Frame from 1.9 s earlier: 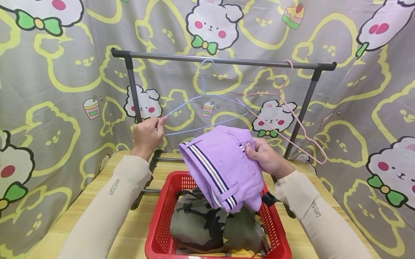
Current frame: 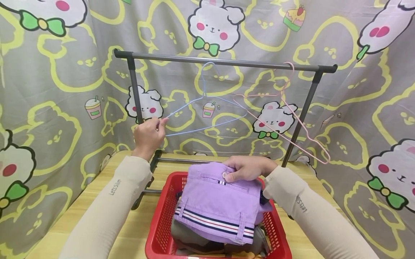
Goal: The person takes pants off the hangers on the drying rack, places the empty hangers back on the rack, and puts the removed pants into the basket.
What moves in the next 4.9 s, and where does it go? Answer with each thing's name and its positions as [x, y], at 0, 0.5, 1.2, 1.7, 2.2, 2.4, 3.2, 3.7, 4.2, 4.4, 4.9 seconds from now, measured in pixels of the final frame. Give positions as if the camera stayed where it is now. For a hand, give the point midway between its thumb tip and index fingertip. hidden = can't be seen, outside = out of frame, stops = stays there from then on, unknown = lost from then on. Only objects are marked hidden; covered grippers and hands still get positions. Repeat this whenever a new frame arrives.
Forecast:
purple pants: [219, 202] [218, 203] [214, 206] stops
blue wire hanger: [204, 109] [205, 109] [203, 112] [203, 112] [203, 112] [203, 112] [201, 110] [199, 105] [197, 101] [196, 99] [194, 96]
left hand: [161, 124] [163, 123] [160, 125] [160, 125] [161, 125] [161, 126] [157, 125] [155, 123] [154, 122] [153, 120] [156, 119]
right hand: [222, 182] [218, 180] [217, 185] [214, 188] [214, 195] [213, 194] [216, 189] [224, 182] [237, 175] [243, 173] [253, 168]

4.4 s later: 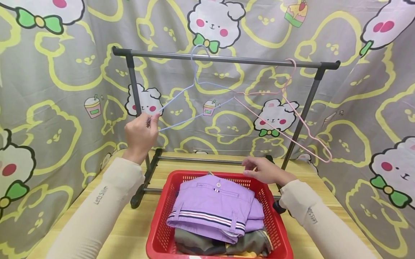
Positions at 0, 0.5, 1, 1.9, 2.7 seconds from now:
left hand: [153, 118] [155, 117] [160, 120] [166, 123] unknown
right hand: [243, 171] [254, 167] [260, 167] [284, 157] unknown

